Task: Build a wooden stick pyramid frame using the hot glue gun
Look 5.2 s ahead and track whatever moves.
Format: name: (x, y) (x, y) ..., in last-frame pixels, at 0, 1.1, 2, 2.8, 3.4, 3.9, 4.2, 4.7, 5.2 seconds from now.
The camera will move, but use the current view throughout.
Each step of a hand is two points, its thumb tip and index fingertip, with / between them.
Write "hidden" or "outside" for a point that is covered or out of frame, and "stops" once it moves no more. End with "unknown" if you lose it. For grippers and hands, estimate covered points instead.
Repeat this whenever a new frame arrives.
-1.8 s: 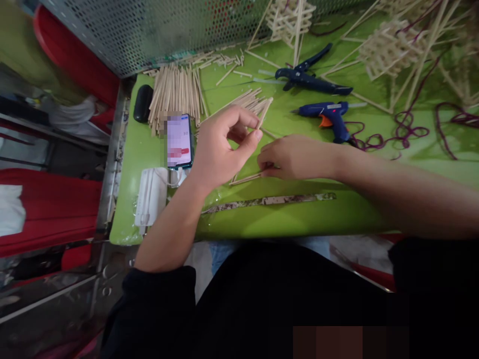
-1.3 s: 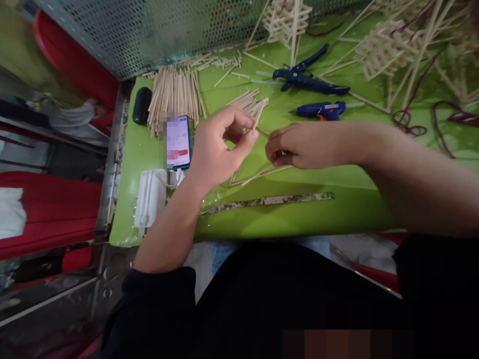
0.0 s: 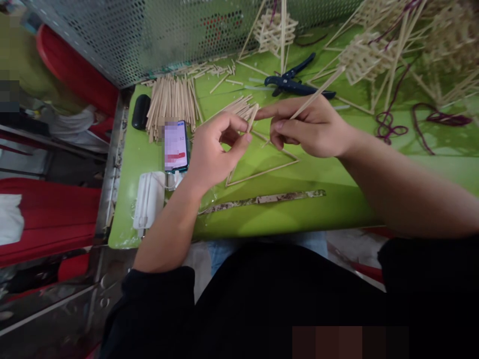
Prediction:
wooden stick: (307, 105) (305, 97) (271, 130) stops
left hand: (254, 138)/(249, 131) (258, 141)/(252, 114) (253, 135)/(248, 115) (256, 138)/(250, 111) (260, 143)/(249, 94) (257, 145)/(252, 101) (257, 147)/(255, 106) stops
right hand: (268, 131)/(256, 126) (285, 104)/(259, 124) (262, 139)/(265, 149) (263, 143)/(271, 149) (268, 138)/(267, 125) (262, 145)/(251, 93) (257, 148)/(246, 96) (267, 136)/(250, 97) (265, 140)/(249, 98)

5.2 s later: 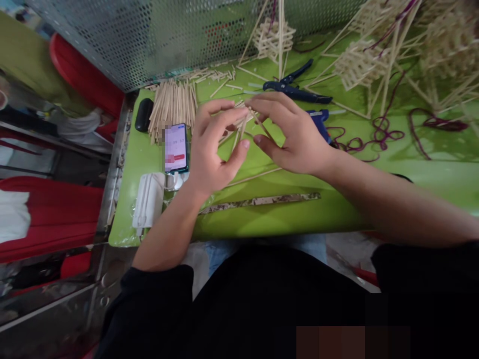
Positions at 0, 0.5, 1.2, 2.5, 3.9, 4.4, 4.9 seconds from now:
left hand: (251, 150)/(248, 112) (249, 148)/(244, 108) (251, 149)/(250, 123) (248, 147)/(247, 121) (221, 119)/(223, 121) (233, 143)/(236, 145) (236, 156)/(236, 151)
right hand: (259, 143)/(242, 105) (258, 147)/(242, 101) (258, 148)/(242, 104) (263, 143)/(248, 104) (305, 109)/(312, 113) (286, 165)/(286, 161) (287, 165)/(293, 163)

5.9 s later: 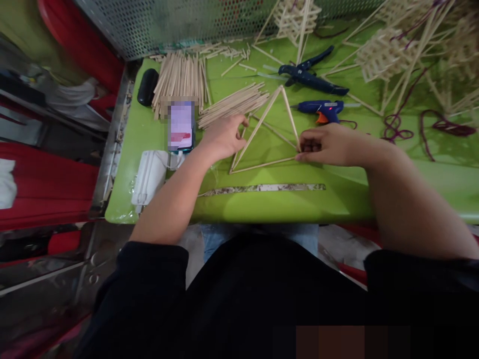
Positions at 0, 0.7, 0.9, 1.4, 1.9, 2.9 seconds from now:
left hand: (242, 142)/(248, 130) (231, 159)/(239, 165) (231, 160)/(238, 166) (231, 161)/(233, 168) (240, 149)/(242, 152) (244, 110)/(246, 115)
right hand: (295, 159)/(304, 156) (302, 158)/(303, 152) (302, 158)/(304, 153) (302, 158)/(305, 154) (303, 159)/(305, 155) (329, 105)/(339, 114)

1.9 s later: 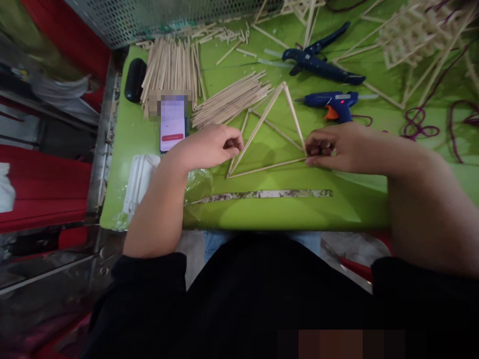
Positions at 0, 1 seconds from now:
left hand: (238, 152)/(240, 154) (240, 110)/(243, 115)
right hand: (308, 162)/(310, 157) (341, 99)/(352, 108)

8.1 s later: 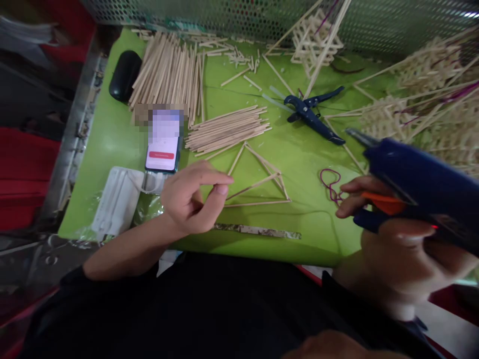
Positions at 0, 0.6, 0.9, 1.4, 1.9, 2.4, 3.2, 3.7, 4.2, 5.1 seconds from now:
blue hot glue gun: hidden (453, 176) (431, 163) outside (369, 214) (349, 200) (343, 203) (339, 202) (343, 205) (343, 206)
left hand: (227, 187)/(233, 186) (248, 276)/(239, 278) outside (214, 354)/outside (194, 240)/(190, 225) (193, 239)/(189, 219) (213, 237)/(210, 227) unknown

